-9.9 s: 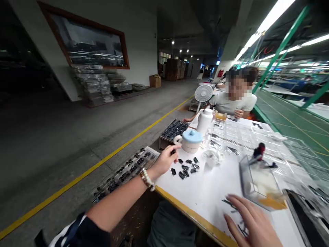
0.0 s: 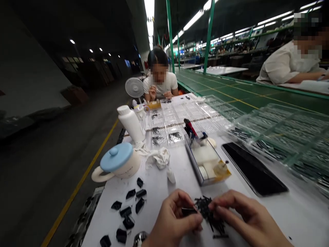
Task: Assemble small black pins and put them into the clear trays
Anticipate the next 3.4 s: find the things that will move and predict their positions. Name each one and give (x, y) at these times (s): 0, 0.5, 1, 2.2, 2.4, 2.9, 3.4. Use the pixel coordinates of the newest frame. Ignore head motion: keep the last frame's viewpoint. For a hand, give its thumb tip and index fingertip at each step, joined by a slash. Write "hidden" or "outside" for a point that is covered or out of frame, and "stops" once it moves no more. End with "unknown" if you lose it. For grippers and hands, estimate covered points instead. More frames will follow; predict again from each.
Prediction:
black plastic shell piece: (189, 212) (193, 219) (191, 224) outside (203, 240) (202, 241) outside
thin black pin: hidden (210, 225) hidden hidden (220, 243) (220, 243) hidden
left hand: (206, 220)/(190, 209) (210, 227)/(192, 216) (204, 227)/(191, 222) outside outside outside outside
right hand: (215, 210)/(213, 213) (214, 217)/(216, 221) (221, 236)/(215, 224) outside (232, 245)/(222, 242) (230, 245)/(221, 243) outside

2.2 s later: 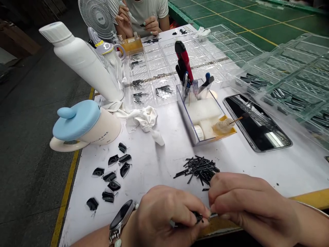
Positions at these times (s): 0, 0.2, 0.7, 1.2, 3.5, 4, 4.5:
black plastic shell piece: (194, 218) (192, 210) (191, 210) (191, 221) (192, 191) stops
left hand: (207, 223)/(194, 231) (208, 219)/(196, 226) (204, 215)/(195, 224) (212, 228)/(195, 236) (201, 203)/(188, 187) (195, 198)/(191, 187) (190, 196)/(192, 191)
right hand: (227, 215)/(215, 220) (224, 207)/(215, 210) (221, 204)/(213, 208) (227, 214)/(217, 225) unknown

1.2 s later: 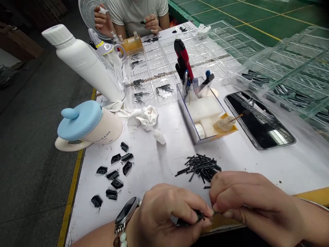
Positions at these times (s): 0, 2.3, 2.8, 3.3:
black plastic shell piece: (192, 218) (193, 188) stops
left hand: (213, 224)/(196, 231) (202, 200)/(189, 185) (196, 195)/(192, 184) (191, 194)/(193, 188)

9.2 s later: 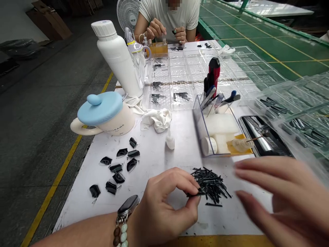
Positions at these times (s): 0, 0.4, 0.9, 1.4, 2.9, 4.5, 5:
black plastic shell piece: (196, 193) (204, 198) (205, 200) (201, 201) (204, 207) hidden outside
left hand: (193, 196)/(199, 198) (194, 202)/(202, 204) (193, 203)/(204, 209) (198, 210)/(204, 198) (200, 213)/(211, 212) unknown
right hand: (239, 189)/(237, 169) (212, 200)/(206, 200) (212, 204)/(206, 200) (214, 206)/(211, 205) (216, 211)/(207, 204) (222, 221)/(224, 208) outside

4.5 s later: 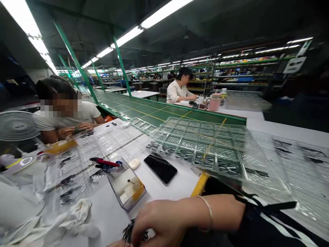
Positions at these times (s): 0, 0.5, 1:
right hand: outside/(139, 246) (259, 177)/(261, 179) (201, 205)/(197, 198)

